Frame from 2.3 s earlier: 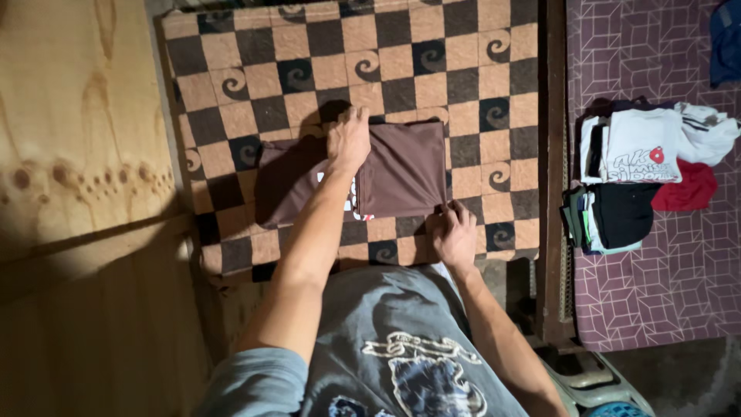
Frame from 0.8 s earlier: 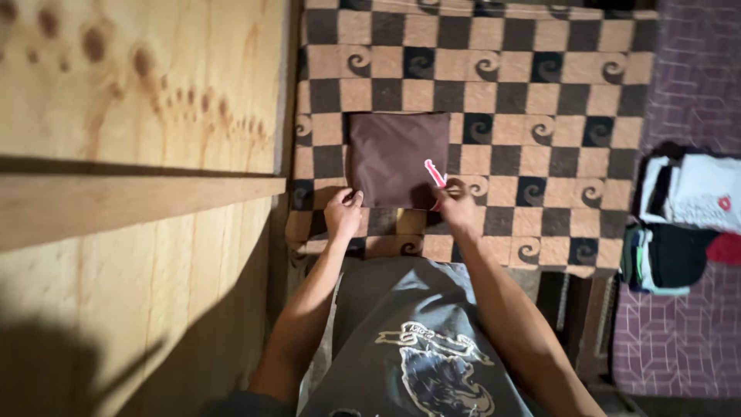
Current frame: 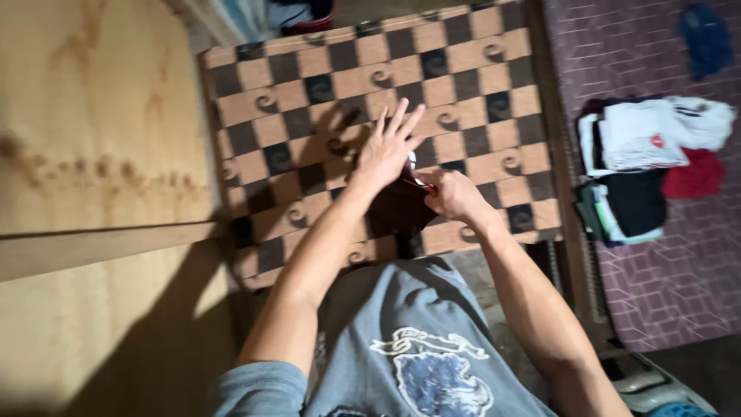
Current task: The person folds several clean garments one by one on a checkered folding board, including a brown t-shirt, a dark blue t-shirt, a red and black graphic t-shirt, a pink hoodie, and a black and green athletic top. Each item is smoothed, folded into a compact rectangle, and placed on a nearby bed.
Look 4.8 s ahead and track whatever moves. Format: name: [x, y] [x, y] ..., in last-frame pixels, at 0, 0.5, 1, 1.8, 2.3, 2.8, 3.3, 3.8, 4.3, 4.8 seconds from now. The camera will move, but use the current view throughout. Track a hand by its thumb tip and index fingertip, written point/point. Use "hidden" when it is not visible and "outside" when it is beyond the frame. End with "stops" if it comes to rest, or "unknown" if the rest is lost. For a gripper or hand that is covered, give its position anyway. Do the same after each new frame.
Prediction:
brown t-shirt: [402, 199] [522, 191] [511, 220] [477, 373] outside [660, 396] [702, 327] outside outside outside
left hand: [398, 151]/[415, 139] [442, 216]/[444, 206] [467, 226]/[440, 197] [458, 326]/[464, 315] [541, 351]/[529, 341] [597, 341]/[594, 329] [637, 298]/[634, 286] [690, 262]/[681, 249] [652, 288]/[633, 279] [655, 330]/[642, 323]
right hand: [431, 197]/[415, 173] [503, 240]/[500, 220] [508, 238]/[533, 227] [479, 366]/[483, 351] outside/[552, 409] [637, 399]/[637, 381] [682, 331]/[674, 321] [730, 262]/[726, 263] outside/[726, 272] [672, 361]/[663, 352]

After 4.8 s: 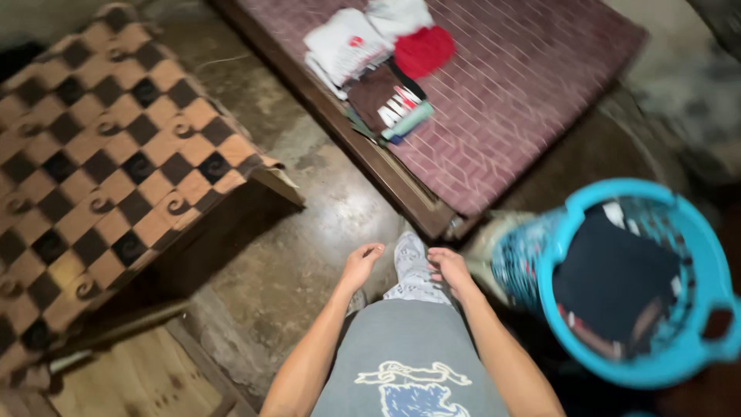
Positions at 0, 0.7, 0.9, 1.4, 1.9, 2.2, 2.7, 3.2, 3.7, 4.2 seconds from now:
dark blue t-shirt: [611, 278] [611, 278] [611, 278] [533, 230] [468, 326] [378, 337] [252, 387] [178, 343] [141, 348] [63, 335]
left hand: [380, 248]/[381, 246] [472, 358]/[473, 350] [521, 328]/[521, 317] [526, 279]/[522, 269] [431, 354]/[430, 362] [373, 381]/[389, 358] outside [118, 393]/[117, 385] [39, 416]/[41, 414] outside
right hand: [432, 257]/[429, 252] [485, 378]/[484, 362] [514, 365]/[514, 347] [539, 322]/[539, 297] [499, 341]/[471, 314] [388, 371]/[379, 339] outside/[237, 414] [136, 338]/[139, 331] [140, 306]/[142, 301] [71, 300]/[73, 288]

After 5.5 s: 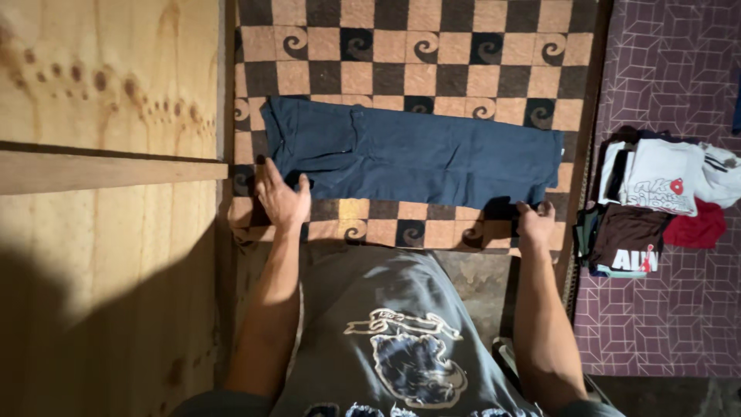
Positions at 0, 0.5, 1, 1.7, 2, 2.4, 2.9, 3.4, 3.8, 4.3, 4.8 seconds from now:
dark blue t-shirt: [415, 156] [427, 175] [436, 160] [433, 87] [440, 75] [462, 91] [453, 106] [428, 109] [421, 142] [421, 144] [426, 138]
left hand: [305, 174]/[267, 156] [306, 175]/[290, 172] [358, 130]/[329, 105] [338, 2]/outside [358, 100]/[341, 72] [383, 135]/[379, 112] [366, 203]/[352, 190] [295, 166]/[288, 169] [285, 223]/[284, 220] [320, 250]/[316, 255] [285, 183]/[297, 175]
right hand: [523, 199]/[537, 195] [564, 198]/[559, 201] [552, 166]/[540, 173] [583, 55]/[565, 55] [507, 127]/[521, 103] [526, 208]/[529, 189] [538, 216]/[566, 199] [523, 203]/[530, 204] [556, 226]/[556, 221] [546, 237]/[541, 246] [569, 199]/[560, 207]

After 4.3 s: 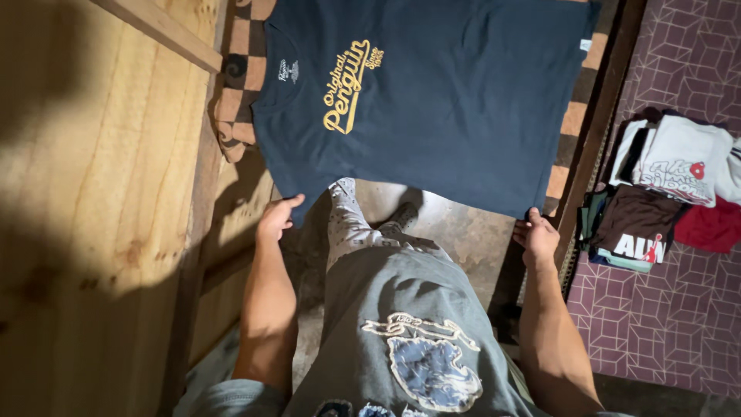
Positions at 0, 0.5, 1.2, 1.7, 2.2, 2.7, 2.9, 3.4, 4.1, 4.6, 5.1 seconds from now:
dark blue t-shirt: [417, 95] [421, 82] [421, 69] [428, 95] [427, 95] [419, 100] [425, 101] [431, 108] [433, 105] [409, 94] [428, 102]
left hand: [299, 194]/[295, 200] [266, 110]/[281, 106] [280, 113]/[258, 104] [279, 133]/[267, 123] [324, 82]/[315, 60] [324, 88]/[319, 81] [301, 147]/[310, 129] [295, 167]/[300, 161] [300, 141]/[277, 131] [263, 123]/[256, 123] [347, 78]/[346, 55]
right hand: [533, 209]/[525, 218] [561, 170]/[551, 178] [520, 173]/[533, 157] [460, 202]/[474, 177] [414, 179]/[416, 163] [377, 149]/[373, 148] [359, 142]/[353, 142] [360, 171]/[361, 160] [525, 192]/[514, 188] [529, 188]/[519, 185] [534, 133]/[549, 109]

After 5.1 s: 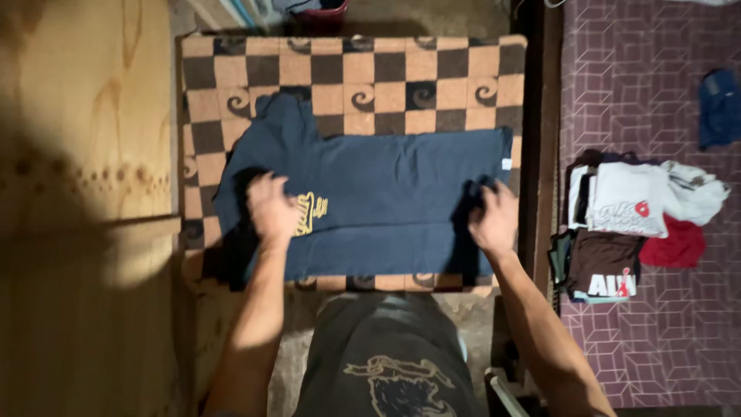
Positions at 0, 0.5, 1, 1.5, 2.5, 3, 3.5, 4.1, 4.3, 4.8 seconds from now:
dark blue t-shirt: [370, 204] [368, 215] [359, 228] [349, 224] [375, 235] [362, 238] [366, 240] [370, 237] [374, 237] [371, 230]
left hand: [289, 198]/[283, 179] [325, 149]/[324, 142] [301, 231]/[303, 221] [304, 238]/[300, 226] [296, 199]/[275, 179] [246, 267]/[241, 269] [261, 233]/[247, 234] [261, 226]/[253, 222] [265, 216]/[253, 200] [350, 261]/[349, 238]
right hand: [479, 210]/[487, 187] [510, 149]/[508, 141] [505, 229]/[503, 222] [490, 236]/[493, 227] [384, 256]/[385, 232] [371, 255]/[369, 236] [319, 242]/[315, 229] [323, 245]/[321, 228] [329, 249]/[328, 224] [491, 253]/[496, 244]

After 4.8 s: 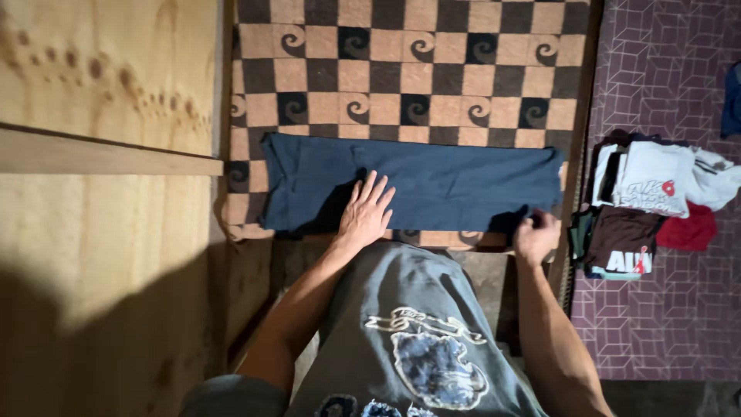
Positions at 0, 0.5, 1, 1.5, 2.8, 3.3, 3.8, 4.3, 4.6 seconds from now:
dark blue t-shirt: [411, 185] [392, 178] [367, 183] [363, 188] [348, 182] [345, 181] [361, 186] stops
left hand: [391, 213]/[392, 189] [379, 214]/[376, 192] [361, 220]/[354, 205] [340, 202]/[334, 199] [359, 205]/[348, 206] [352, 202]/[342, 203] [374, 158]/[360, 159] [374, 155]/[362, 140] [361, 143]/[361, 140]
right hand: [529, 219]/[535, 210] [520, 184]/[531, 189] [440, 178]/[450, 175] [408, 216]/[415, 200] [433, 208]/[446, 195] [422, 215]/[443, 205] [441, 216]/[454, 212] [451, 200]/[460, 191] [438, 177]/[441, 151]

